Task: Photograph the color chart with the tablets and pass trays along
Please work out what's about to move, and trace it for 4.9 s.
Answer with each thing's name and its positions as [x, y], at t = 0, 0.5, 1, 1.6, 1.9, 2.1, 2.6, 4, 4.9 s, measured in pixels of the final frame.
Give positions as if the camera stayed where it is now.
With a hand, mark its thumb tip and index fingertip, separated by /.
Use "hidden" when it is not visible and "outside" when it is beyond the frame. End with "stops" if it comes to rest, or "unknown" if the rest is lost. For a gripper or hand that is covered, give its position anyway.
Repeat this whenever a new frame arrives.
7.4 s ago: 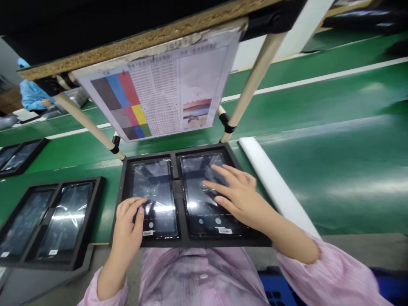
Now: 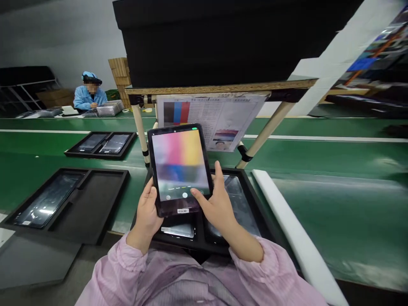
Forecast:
black tablet with white label: [180, 169] [185, 172] [187, 176] [192, 181] [188, 178] stops
left hand: [154, 184]/[156, 175] [160, 181]/[162, 177] [164, 183]/[163, 180] [167, 185]/[165, 182] [165, 184]/[163, 181] [166, 184]/[164, 181] stops
right hand: [192, 188]/[218, 161] [193, 189]/[217, 166] [197, 186]/[215, 167] [209, 179]/[209, 176] [199, 189]/[207, 171] [203, 182]/[208, 174] stops

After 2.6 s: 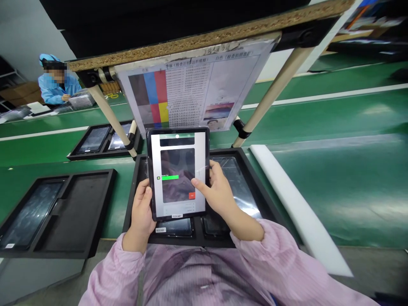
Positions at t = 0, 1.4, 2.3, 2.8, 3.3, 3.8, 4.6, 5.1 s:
right hand: [190, 178]/[201, 163] [195, 175]/[198, 164] [193, 179]/[199, 166] [187, 190]/[196, 159] [185, 187]/[209, 152] [181, 192]/[205, 153] [199, 176]/[210, 153] [180, 193]/[205, 155]

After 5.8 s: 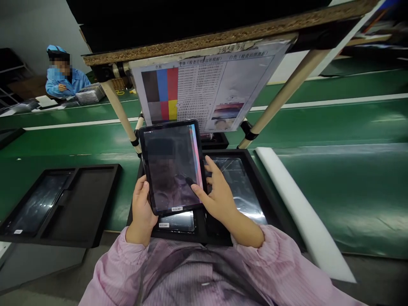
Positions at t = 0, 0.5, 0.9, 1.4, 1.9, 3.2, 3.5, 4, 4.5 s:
right hand: [193, 183]/[205, 157] [183, 200]/[199, 160] [181, 205]/[193, 164] [188, 191]/[205, 160] [194, 196]/[204, 161] [179, 201]/[185, 173] [183, 197]/[178, 184] [200, 190]/[191, 181] [199, 190]/[191, 182]

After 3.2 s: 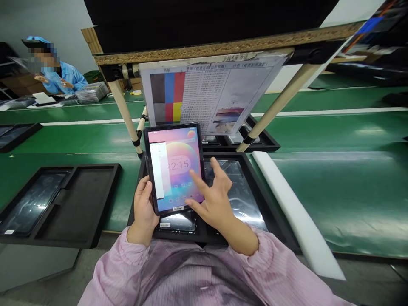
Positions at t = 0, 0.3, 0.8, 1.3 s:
right hand: [182, 200]/[190, 172] [186, 196]/[181, 183] [203, 189]/[194, 181] [202, 189]/[194, 181]

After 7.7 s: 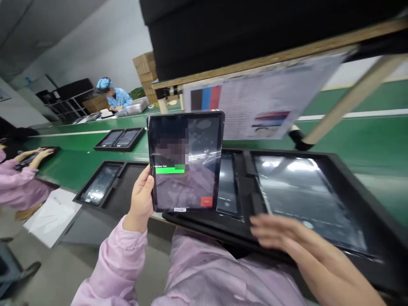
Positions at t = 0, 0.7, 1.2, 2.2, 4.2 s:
black tablet with white label: [186, 162] [210, 165] [211, 155] [211, 158] [144, 181]
left hand: [152, 175]/[150, 164] [189, 169]/[184, 160] [196, 160]/[191, 153] [193, 163]/[190, 156] [190, 182]/[184, 171]
right hand: [267, 221]/[255, 203] [245, 165]/[248, 146] [226, 193]/[256, 145] [233, 182]/[250, 148] [370, 202]/[373, 194]

